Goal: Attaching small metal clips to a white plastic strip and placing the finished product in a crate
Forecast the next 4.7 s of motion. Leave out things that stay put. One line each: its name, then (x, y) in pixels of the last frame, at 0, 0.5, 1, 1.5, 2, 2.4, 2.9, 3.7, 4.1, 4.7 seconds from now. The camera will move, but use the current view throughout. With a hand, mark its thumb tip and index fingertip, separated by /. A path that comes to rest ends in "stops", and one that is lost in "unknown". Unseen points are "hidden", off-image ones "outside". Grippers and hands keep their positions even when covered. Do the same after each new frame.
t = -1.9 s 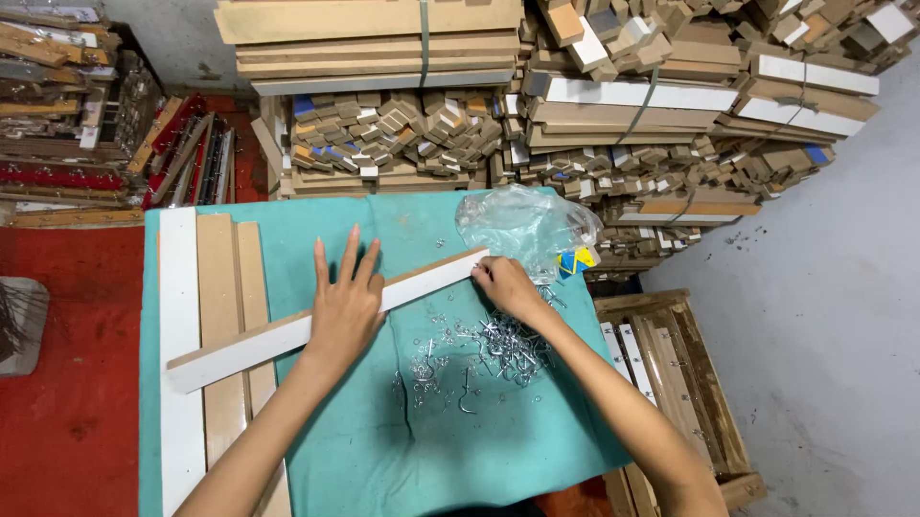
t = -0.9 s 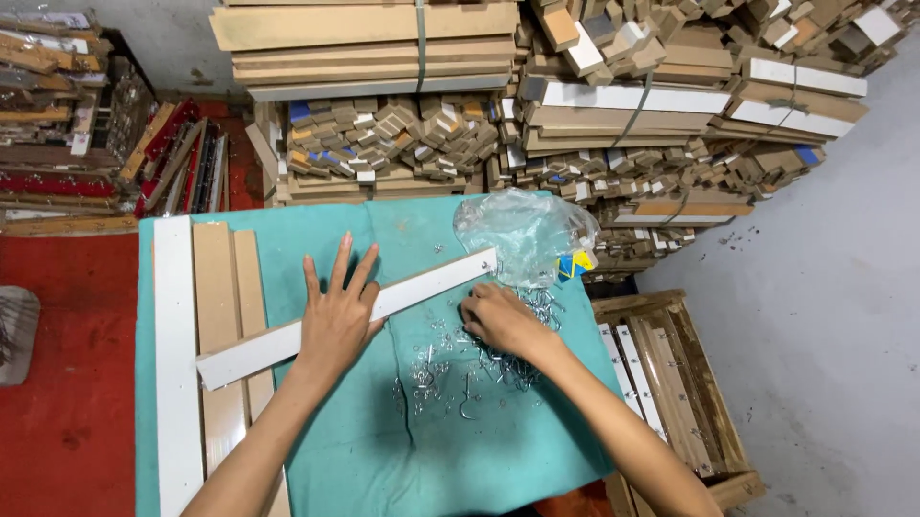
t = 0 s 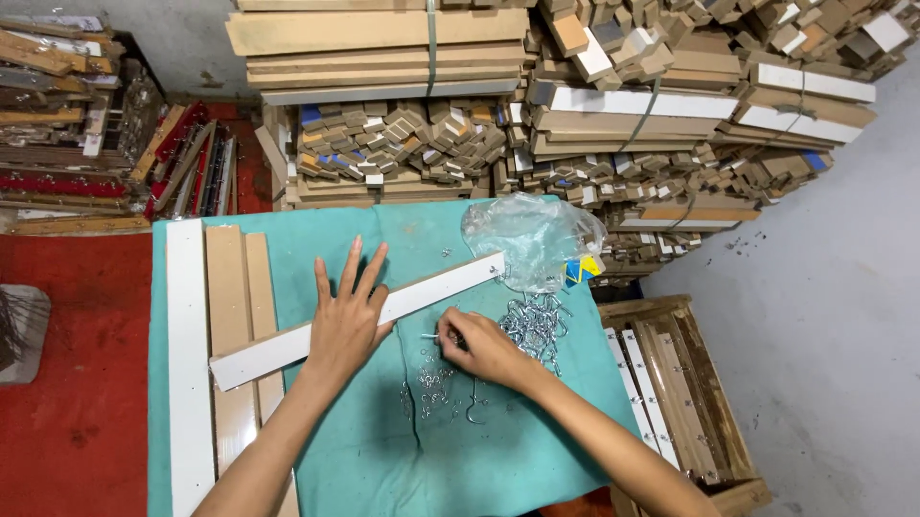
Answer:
white-faced wooden strip: (359, 319) (359, 316) (361, 314) (360, 317) (359, 317) (360, 317) (359, 315) (412, 290) stops
small metal hook clip: (436, 336) (465, 313) (460, 286) (457, 292) (453, 284) (450, 287) (451, 278) (489, 276) stops
left hand: (389, 316)/(381, 291) (390, 317)/(384, 288) (392, 314)/(382, 290) (391, 313)/(382, 292) (390, 314)/(385, 290) (390, 312)/(386, 286) (381, 308)/(385, 277) (386, 320)/(372, 292) (396, 297)/(372, 296) (396, 299)/(374, 295)
right hand: (440, 344)/(442, 337) (466, 323)/(462, 321) (458, 295)/(458, 298) (459, 300)/(462, 306) (465, 293)/(461, 296) (451, 289)/(449, 309) (447, 282)/(456, 295) (495, 280)/(520, 253) (404, 330)/(404, 328) (405, 324)/(408, 322)

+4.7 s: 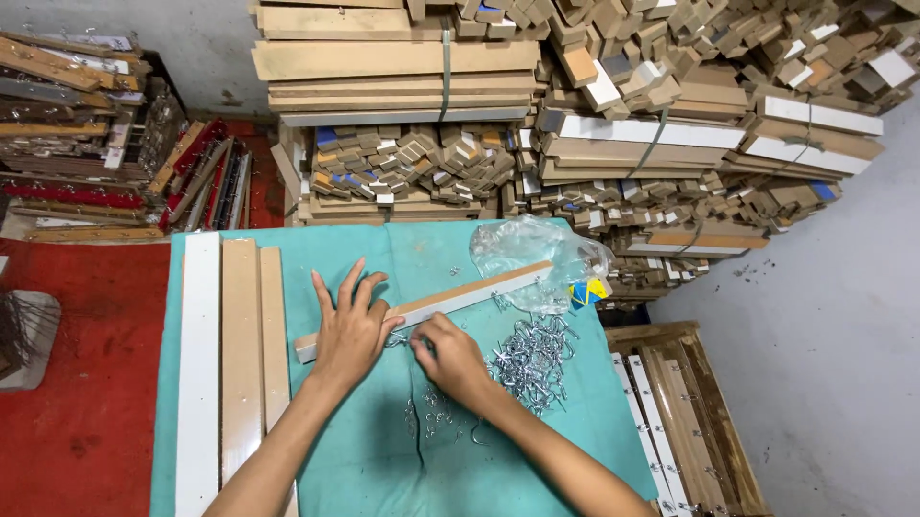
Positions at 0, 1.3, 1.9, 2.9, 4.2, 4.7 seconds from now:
small metal hook clip: (404, 339) (418, 346) (442, 357) (432, 345) (435, 337) (438, 331)
left hand: (404, 318)/(383, 313) (403, 317)/(380, 315) (402, 318)/(381, 318) (424, 347)/(410, 344) (432, 346)/(416, 345) (430, 348)/(419, 345)
right hand: (412, 343)/(415, 341) (433, 351)/(432, 350) (450, 363)/(458, 350) (435, 354)/(441, 348) (433, 344)/(441, 343) (444, 328)/(440, 338)

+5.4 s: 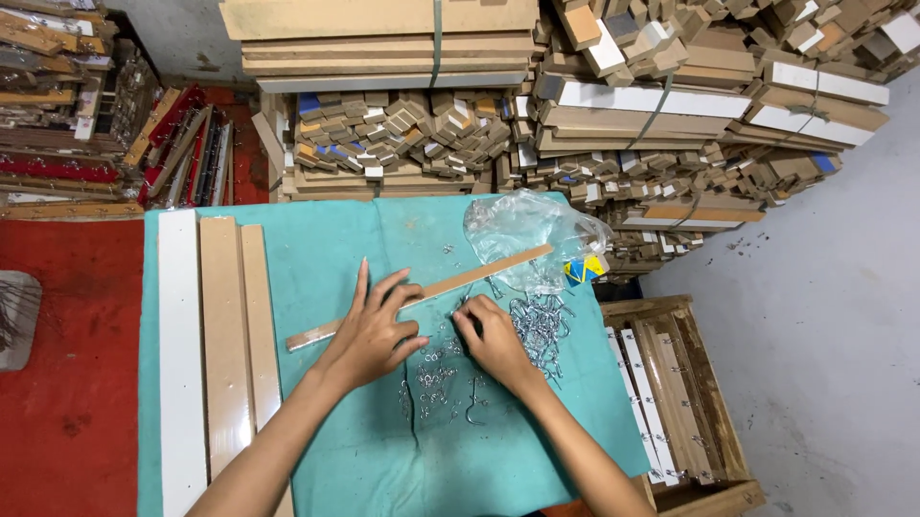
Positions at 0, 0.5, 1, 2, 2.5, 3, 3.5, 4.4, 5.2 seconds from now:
small metal hook clip: (461, 304) (476, 311) (449, 320) (447, 304) (446, 303) (439, 297) (445, 300) (461, 289) (461, 289)
small metal hook clip: hidden (399, 364) (399, 364) (399, 364) (399, 364) (399, 364) (399, 364) (396, 364) (431, 343)
left hand: (432, 341)/(407, 339) (380, 304)/(379, 285) (380, 318)/(373, 282) (396, 327)/(389, 290) (396, 326)/(391, 290) (393, 329)/(395, 295) (403, 317)/(387, 301) (393, 315)/(369, 302) (390, 319)/(373, 300)
right hand: (454, 314)/(459, 318) (458, 318)/(453, 310) (443, 333)/(438, 332) (451, 309)/(458, 321) (453, 308)/(457, 325) (448, 305)/(449, 307) (447, 299)/(449, 309) (397, 378)/(403, 355) (440, 353)/(433, 350)

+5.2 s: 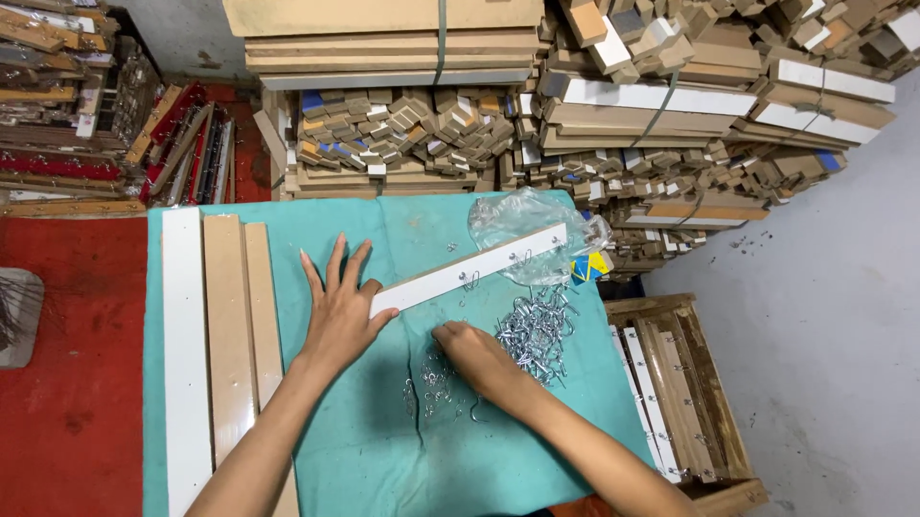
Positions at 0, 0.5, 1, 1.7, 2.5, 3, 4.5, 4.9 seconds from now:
small metal hook clip: (436, 337) (423, 321) (415, 309) stops
left hand: (395, 312)/(378, 294) (396, 309)/(376, 297) (397, 310)/(377, 298) (397, 311)/(372, 300) (396, 318)/(377, 304) (397, 318)/(380, 306) (364, 309)/(358, 311) (366, 313)/(362, 313)
right hand: (445, 347)/(438, 344) (424, 327)/(427, 303) (421, 313)/(421, 315) (421, 316)/(428, 324) (414, 312)/(416, 318) (405, 320)/(421, 326) (407, 351)/(413, 347) (409, 356)/(419, 358)

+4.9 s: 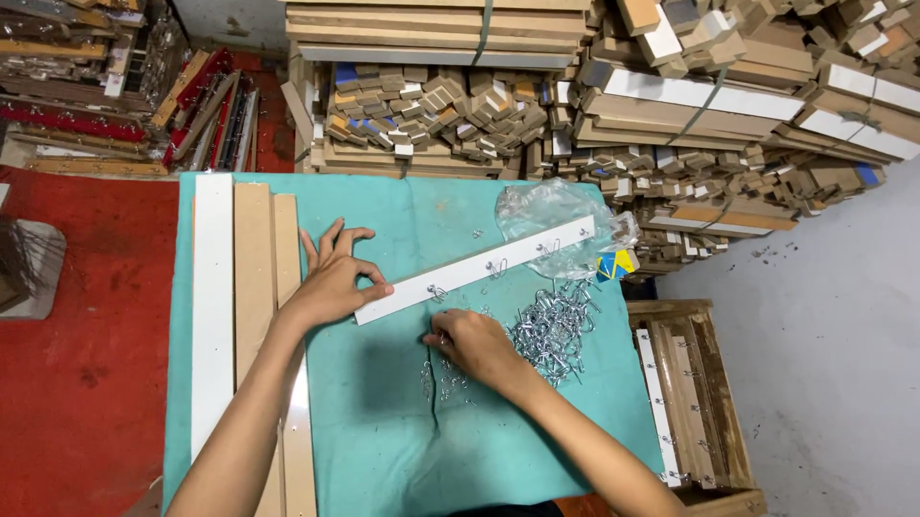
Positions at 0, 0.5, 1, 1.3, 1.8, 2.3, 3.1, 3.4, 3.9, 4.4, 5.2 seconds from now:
small metal hook clip: (436, 335) (400, 323) (383, 321) (385, 321) (384, 320) (384, 322) (378, 317) (379, 317) (374, 316) (383, 330) (388, 325)
left hand: (390, 293)/(386, 293) (394, 296)/(387, 297) (395, 297)/(383, 297) (395, 297)/(383, 298) (395, 297)/(380, 300) (398, 300)/(383, 301) (392, 301)/(382, 302) (396, 300)/(381, 302) (393, 299)/(380, 300) (402, 318)/(375, 311) (410, 304)/(383, 311)
right hand: (430, 339)/(439, 342) (407, 331)/(415, 340) (391, 328)/(402, 340) (394, 324)/(402, 341) (393, 325)/(404, 342) (388, 332)/(396, 333) (374, 329)/(385, 335) (385, 333)/(389, 337) (386, 323)/(385, 332) (378, 346)/(394, 349) (385, 329)/(387, 351)

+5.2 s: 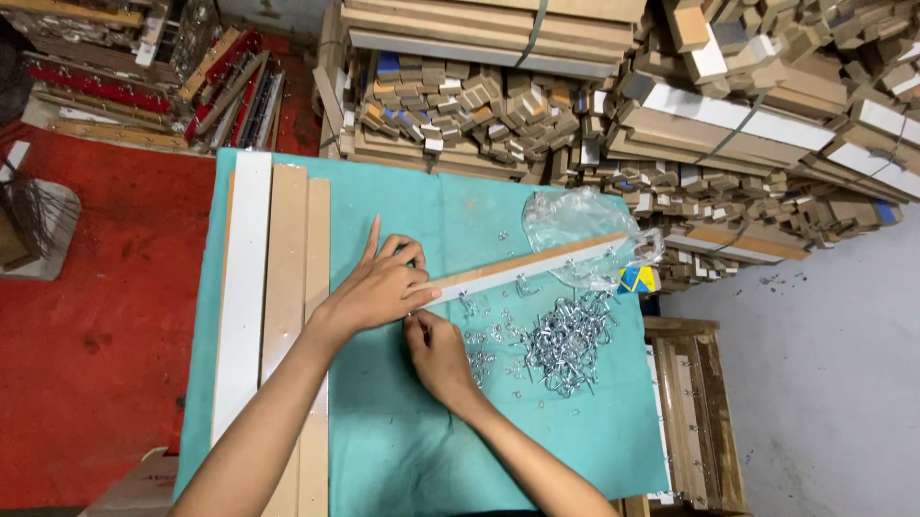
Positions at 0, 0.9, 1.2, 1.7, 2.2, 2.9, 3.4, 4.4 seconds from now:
left hand: (438, 296)/(410, 301) (440, 251)/(474, 249) (387, 212)/(407, 185) (337, 192)/(402, 173) (341, 210)/(426, 189) (353, 211)/(431, 194) (361, 201)/(425, 186) (462, 297)/(451, 275)
right hand: (410, 319)/(410, 340) (421, 310)/(436, 327) (426, 315)/(427, 333) (406, 329)/(422, 346) (408, 324)/(423, 320) (431, 319)/(421, 290) (496, 286)/(490, 252) (530, 288)/(512, 227)

